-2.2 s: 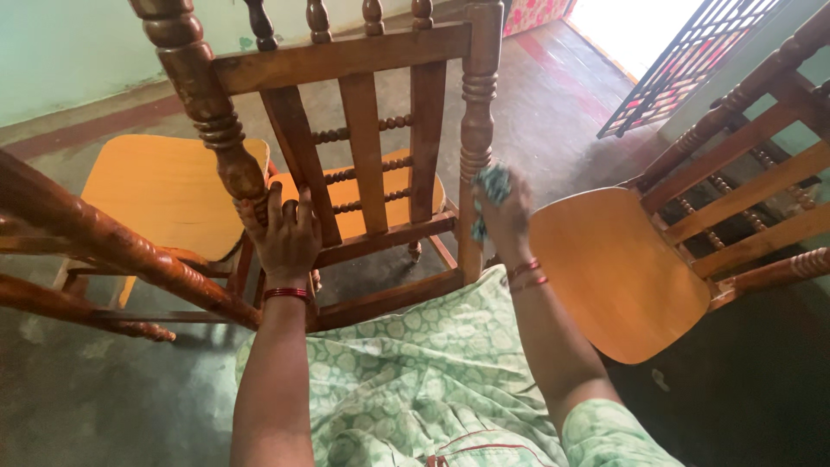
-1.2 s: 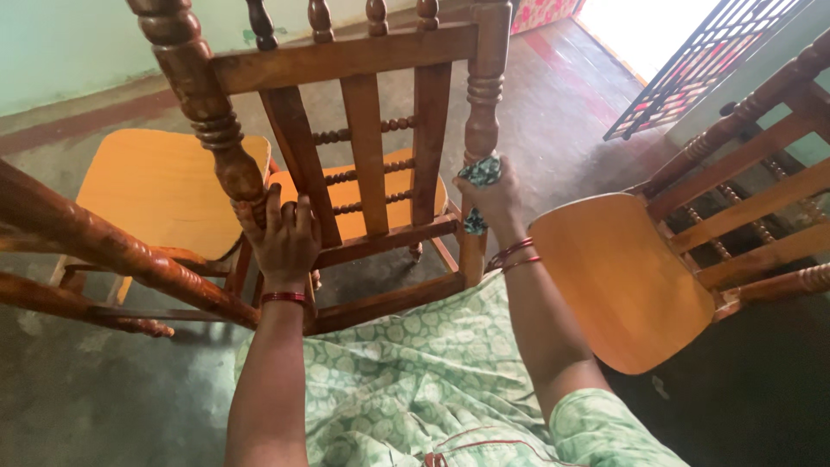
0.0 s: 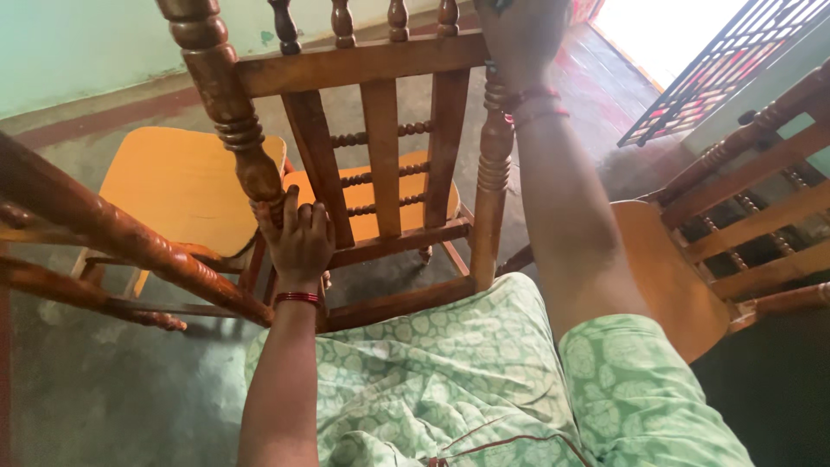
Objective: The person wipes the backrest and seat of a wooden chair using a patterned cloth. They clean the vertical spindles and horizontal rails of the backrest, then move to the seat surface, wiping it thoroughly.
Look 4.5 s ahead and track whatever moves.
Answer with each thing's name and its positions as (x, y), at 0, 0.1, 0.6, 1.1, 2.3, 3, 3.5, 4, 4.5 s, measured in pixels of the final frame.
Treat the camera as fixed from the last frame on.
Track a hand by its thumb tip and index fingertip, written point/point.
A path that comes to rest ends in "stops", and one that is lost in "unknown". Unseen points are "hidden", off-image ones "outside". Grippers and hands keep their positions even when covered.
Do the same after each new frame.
green patterned cloth: (494, 10) (497, 16) (499, 158) (483, 248) (434, 123) (407, 166) (390, 197) (410, 230) (380, 267)
left hand: (323, 210)/(316, 210) (323, 209)/(316, 208) (325, 210)/(317, 208) (326, 213)/(320, 211) (331, 216)/(323, 211) (333, 214)/(324, 208) (328, 213)/(322, 209) (330, 214)/(322, 209) (352, 275)/(353, 256)
right hand: (479, 2)/outside (482, 22)/outside (483, 172)/(510, 134) (476, 261)/(487, 226) (433, 137)/(441, 101) (419, 187)/(412, 157) (384, 226)/(377, 199) (412, 251)/(405, 237) (393, 286)/(384, 271)

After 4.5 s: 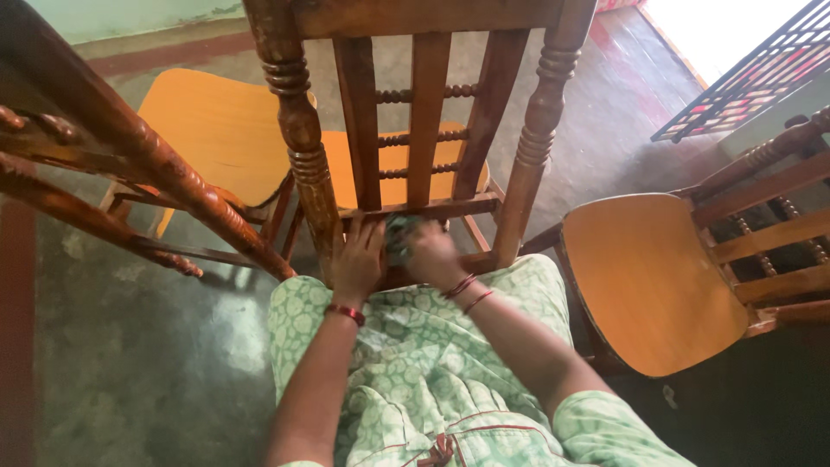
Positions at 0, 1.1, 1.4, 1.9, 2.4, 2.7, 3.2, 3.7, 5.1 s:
green patterned cloth: (403, 237) (415, 260) (470, 262) (462, 213) (528, 111) (493, 187) (560, 134) (537, 151) (414, 31)
left hand: (377, 241)/(380, 222) (390, 279)/(385, 265) (388, 284)/(386, 262) (389, 283)/(386, 262) (389, 282)/(385, 261) (388, 284)/(386, 261) (388, 285)/(385, 262) (389, 284)/(387, 263) (370, 94)/(338, 33)
right hand: (414, 257)/(407, 242) (423, 280)/(411, 264) (476, 266)/(466, 255) (478, 228)/(479, 207) (517, 127)/(562, 87) (505, 199)/(525, 171) (559, 150)/(605, 116) (517, 186)/(554, 151) (416, 65)/(417, 13)

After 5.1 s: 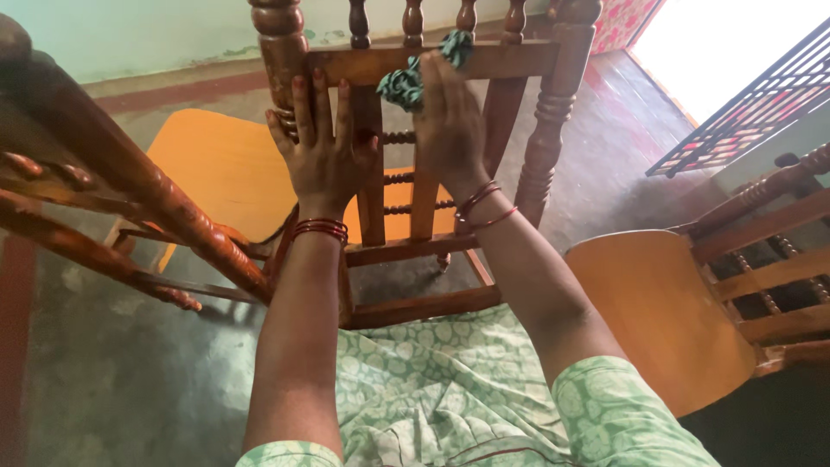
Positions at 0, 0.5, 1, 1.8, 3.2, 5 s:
green patterned cloth: (415, 78) (399, 192) (444, 167) (440, 229) (507, 207) hidden
left hand: (373, 134)/(344, 81) (364, 133)/(342, 85) (361, 130)/(342, 83) (358, 133)/(340, 89) (350, 139)/(340, 81) (344, 121)/(333, 76)
right hand: (417, 108)/(419, 63) (402, 219)/(389, 203) (443, 194)/(452, 170) (438, 256)/(417, 227) (495, 222)/(519, 192) unknown

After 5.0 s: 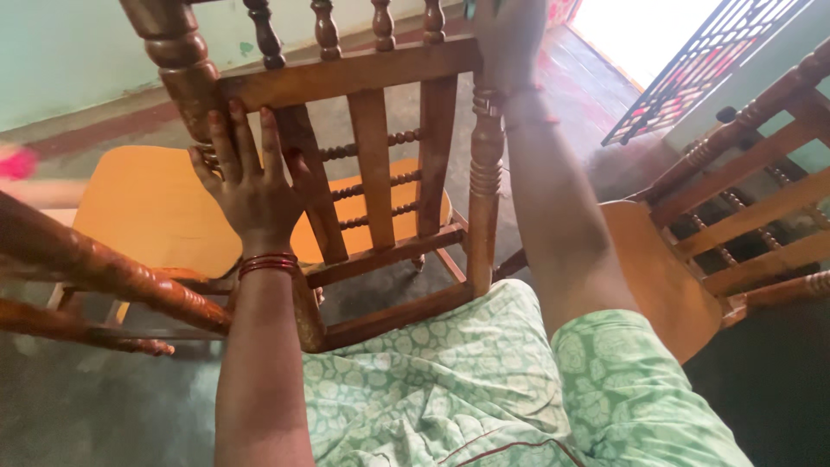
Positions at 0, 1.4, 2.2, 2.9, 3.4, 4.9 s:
green patterned cloth: hidden (486, 115) (511, 144) (485, 176) (489, 237) (478, 121)

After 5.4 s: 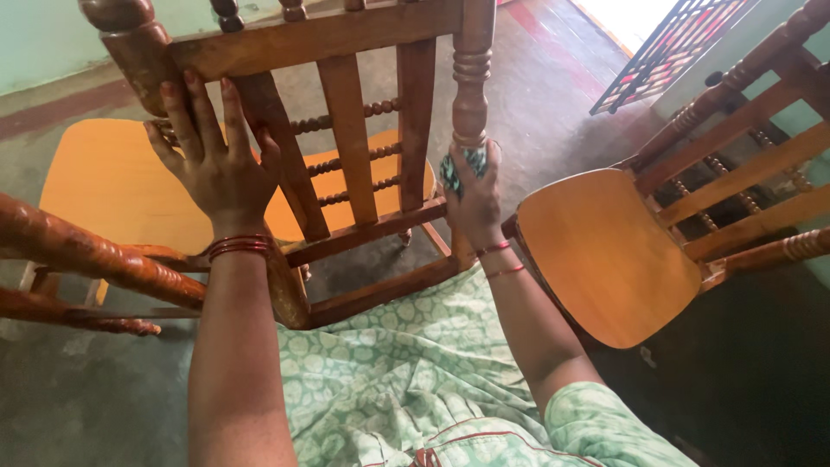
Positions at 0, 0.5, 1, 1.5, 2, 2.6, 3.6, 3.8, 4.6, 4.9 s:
green patterned cloth: (463, 166) (460, 247) (464, 98) (466, 216) (394, 222) (198, 174) (300, 306) (313, 311) (376, 273) (296, 160)
left hand: (248, 135)/(225, 83) (248, 133)/(222, 83) (241, 129)/(213, 78) (228, 141)/(174, 100) (239, 189)/(215, 169) (246, 206)/(229, 180) (283, 280)/(250, 247) (263, 238)/(227, 209) (267, 216)/(212, 204) (267, 218)/(210, 207)
right hand: (445, 188)/(451, 150) (454, 264)/(448, 230) (448, 111)/(482, 66) (447, 229)/(468, 194) (389, 240)/(386, 197) (198, 218)/(170, 166) (319, 334)/(289, 325) (338, 337)/(315, 331) (379, 279)/(378, 248) (303, 184)/(275, 146)

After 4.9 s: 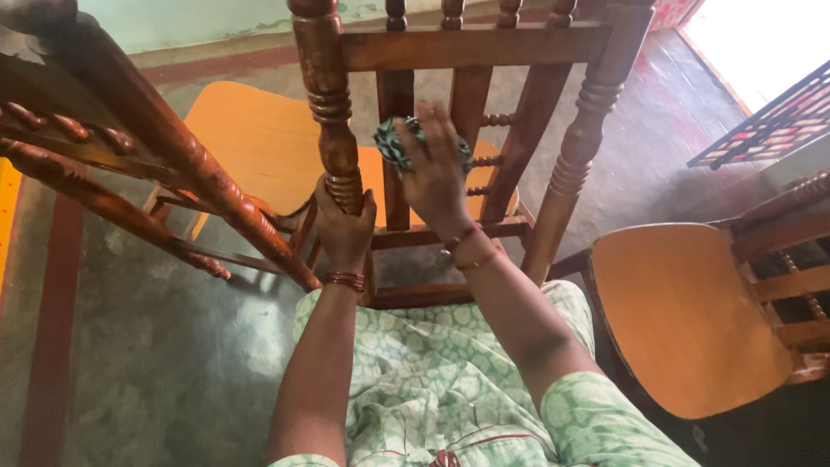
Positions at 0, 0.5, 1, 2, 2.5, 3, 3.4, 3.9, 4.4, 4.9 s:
green patterned cloth: (412, 144) (424, 219) (433, 39) outside outside outside outside (585, 91) (462, 82) (463, 197)
right hand: (411, 166)/(400, 128) (419, 246)/(390, 226) (419, 87)/(412, 56) outside unknown

